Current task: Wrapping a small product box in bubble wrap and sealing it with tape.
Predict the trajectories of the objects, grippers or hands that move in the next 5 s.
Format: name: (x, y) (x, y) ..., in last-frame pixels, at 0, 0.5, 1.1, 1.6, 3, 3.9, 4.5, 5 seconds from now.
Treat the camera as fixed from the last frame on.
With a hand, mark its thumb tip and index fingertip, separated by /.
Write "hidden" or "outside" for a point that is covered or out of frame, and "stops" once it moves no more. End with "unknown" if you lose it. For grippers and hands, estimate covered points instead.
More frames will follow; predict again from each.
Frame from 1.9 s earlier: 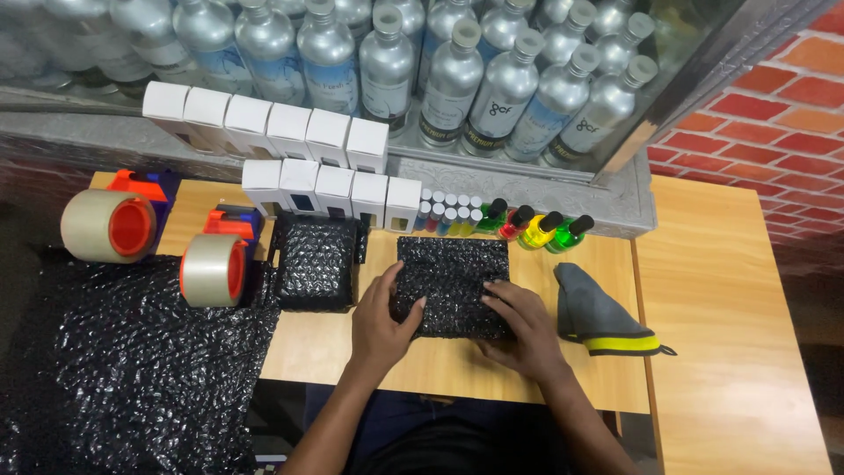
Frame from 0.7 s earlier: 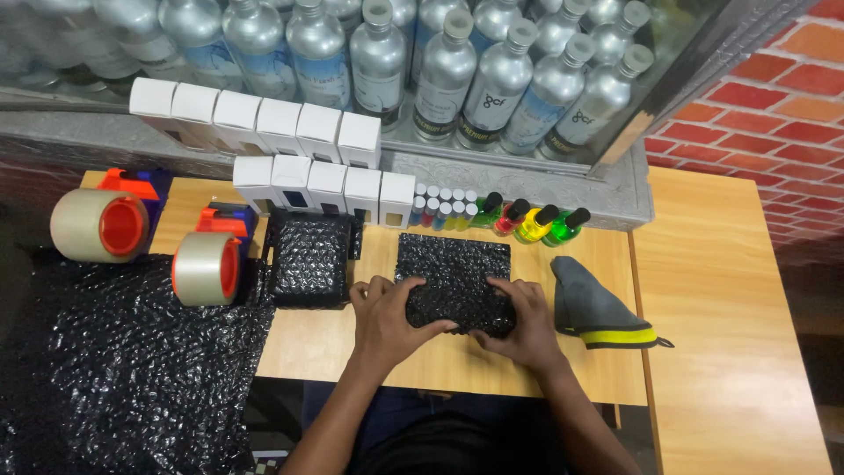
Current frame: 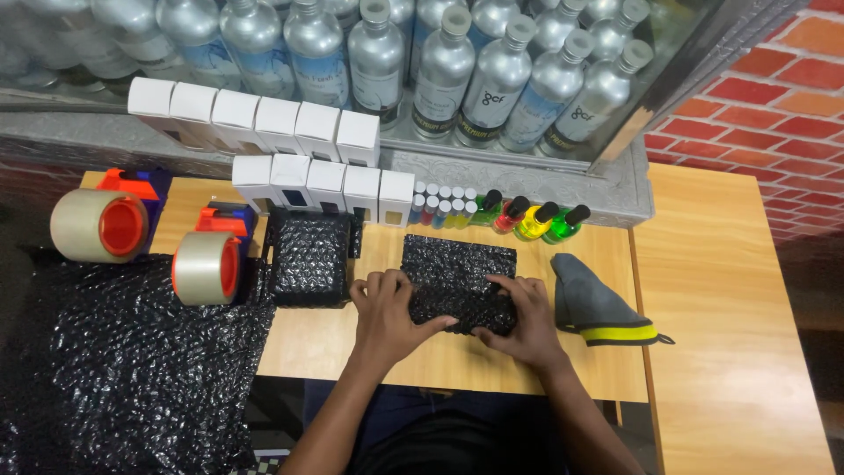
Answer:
left hand: (453, 322)/(412, 303) (453, 319)/(408, 299) (451, 316)/(440, 278) (452, 311)/(430, 261) (455, 320)/(450, 282) (446, 307)/(433, 271) (441, 300)/(424, 260) (448, 309)/(426, 267)
right hand: (474, 333)/(488, 277) (481, 322)/(489, 285) (481, 329)/(485, 280) (479, 323)/(486, 279) (484, 310)/(486, 279) (477, 314)/(492, 269) stops

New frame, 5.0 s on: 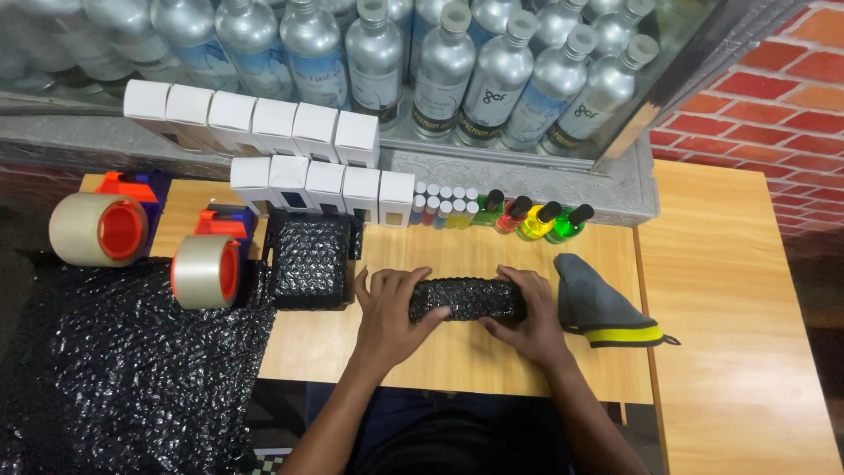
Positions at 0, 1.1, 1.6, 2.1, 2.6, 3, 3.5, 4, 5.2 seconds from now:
black bubble-wrapped box: (466, 300) (462, 291) (460, 285) (452, 286) (451, 297) (445, 309) (445, 314) (439, 327) (420, 333)
left hand: (449, 311)/(427, 268) (451, 314)/(443, 288) (449, 309)/(441, 283) (448, 313)/(440, 289) (447, 315)/(442, 287) (449, 317)/(445, 294) (446, 310)/(441, 301) (459, 335)/(444, 300) (225, 278)/(152, 251)
right hand: (481, 320)/(500, 266) (482, 316)/(485, 288) (482, 309)/(484, 284) (482, 314)/(487, 288) (483, 313)/(485, 290) (486, 312)/(488, 297) (487, 310)/(485, 298) (489, 309)/(486, 304) (500, 302)/(501, 289)

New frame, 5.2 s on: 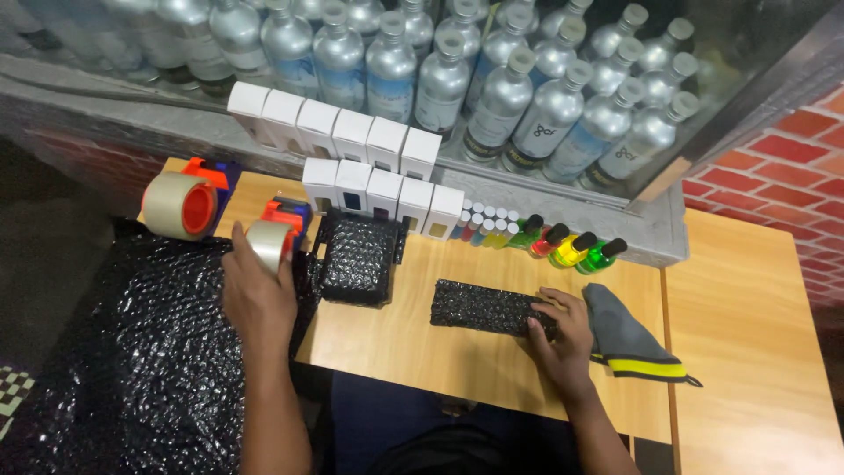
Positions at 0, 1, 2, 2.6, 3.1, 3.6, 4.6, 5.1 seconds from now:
black bubble-wrapped box: (491, 310) (522, 291) stops
orange and blue tape dispenser: (274, 237) (446, 271) (515, 352) (509, 351) (519, 368) (512, 367) (507, 375) (509, 378)
left hand: (285, 261)/(233, 227) (439, 329)/(386, 296) (490, 338)/(505, 296) (507, 348)/(505, 304) (516, 360)/(520, 317) (514, 363)/(515, 326) (495, 356)/(490, 338) (488, 359)/(491, 343)
right hand: (533, 317)/(534, 305) (556, 316)/(564, 295) (533, 405)/(545, 334) (542, 401)/(549, 289) (555, 329)/(560, 289) (563, 315)/(562, 308) (562, 331)/(558, 330) (575, 326)/(575, 326)

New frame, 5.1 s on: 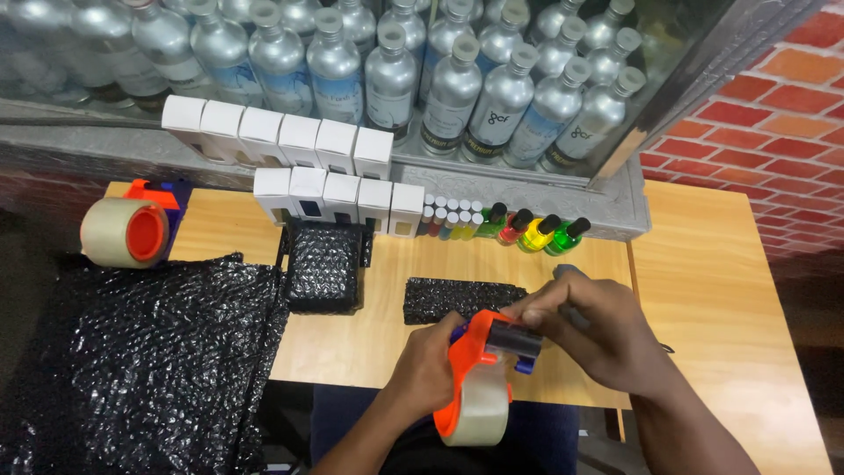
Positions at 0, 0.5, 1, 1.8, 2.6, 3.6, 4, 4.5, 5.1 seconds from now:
orange and blue tape dispenser: (480, 376) (482, 387) (474, 386) (464, 385) (452, 373) (458, 372) stops
left hand: (460, 358)/(461, 342) (488, 370)/(467, 352) (478, 368)/(470, 356) (474, 377)/(478, 346) (478, 374)/(481, 346) (450, 355)/(456, 343) (450, 357)/(452, 344) (464, 357)/(443, 345) (447, 354)/(447, 330)
right hand: (532, 321)/(532, 321) (528, 304)/(509, 299) (528, 297)/(481, 311) (512, 299)/(477, 299) (517, 256)/(473, 287) (489, 301)/(493, 308) (488, 305)/(495, 308) (486, 306)/(497, 312) (484, 316)/(497, 318)

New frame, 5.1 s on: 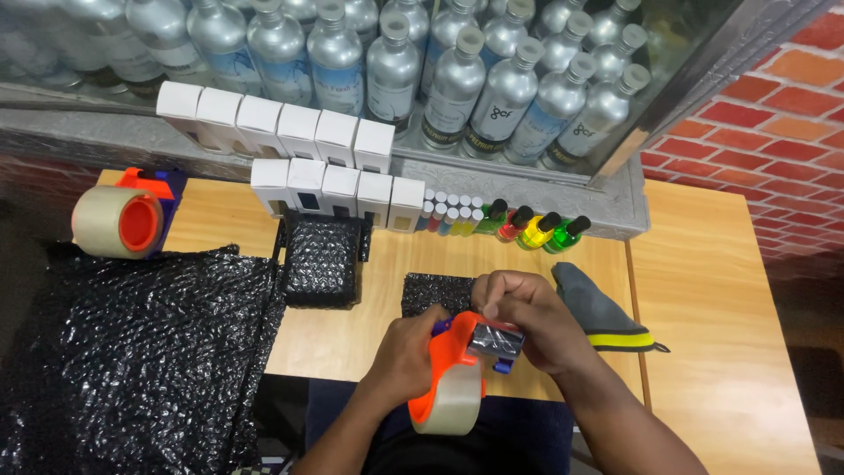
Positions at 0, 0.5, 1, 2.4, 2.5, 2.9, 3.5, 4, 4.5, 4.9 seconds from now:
orange and blue tape dispenser: (459, 371) (461, 368) (439, 354) (448, 350) (448, 349) (449, 345) (447, 364) (468, 378) stops
piece of clear tape: hidden (496, 315) (528, 296) hidden hidden hidden (562, 307) (534, 308) (534, 298) (524, 317)
left hand: (445, 350)/(446, 327) (454, 346)/(442, 332) (448, 346)/(436, 327) (447, 339)/(441, 323) (446, 341)/(438, 327) (457, 339)/(444, 321) (450, 310)/(490, 323) (524, 376)/(518, 324) (522, 380)/(520, 311) (512, 372)/(512, 321)
right hand: (485, 313)/(498, 316) (491, 302)/(505, 309) (530, 284)/(532, 291) (552, 329)/(558, 343) (556, 327)/(558, 338) (557, 332)/(557, 353) (565, 310)/(564, 324) (539, 298)/(530, 323) (533, 294)/(526, 294) (529, 303)/(524, 287)

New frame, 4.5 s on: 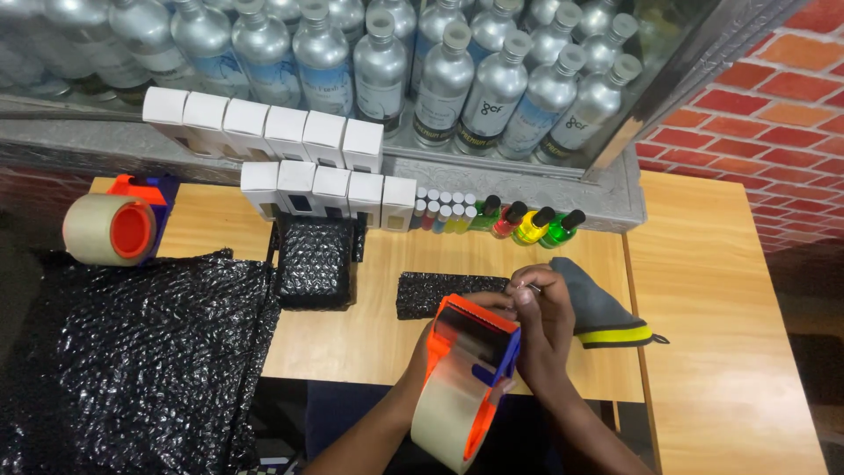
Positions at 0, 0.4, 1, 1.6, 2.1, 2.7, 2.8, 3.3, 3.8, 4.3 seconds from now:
orange and blue tape dispenser: (463, 381) (464, 380) (462, 381) (456, 380) (448, 367) (455, 361) (454, 363) (453, 360) (453, 359) (471, 353)
piece of clear tape: (525, 293) (515, 312) (526, 312) (527, 313) (557, 303) hidden hidden hidden hidden hidden
left hand: (512, 376)/(509, 306) (504, 368)/(504, 317) (462, 305)/(500, 318) (461, 305)/(497, 319) (460, 304)/(493, 317) (468, 303)/(499, 316) (468, 299)/(498, 313) (467, 301)/(494, 315) (467, 301)/(491, 314) (489, 342)/(491, 319)
right hand: (523, 289)/(517, 289) (520, 298)/(515, 282) (588, 283)/(557, 259) (535, 306)/(528, 313) (564, 297)/(557, 295) (547, 322)/(551, 316) (542, 328)/(546, 322) (535, 332)/(539, 329) (546, 342)/(545, 309) (592, 301)/(594, 278)

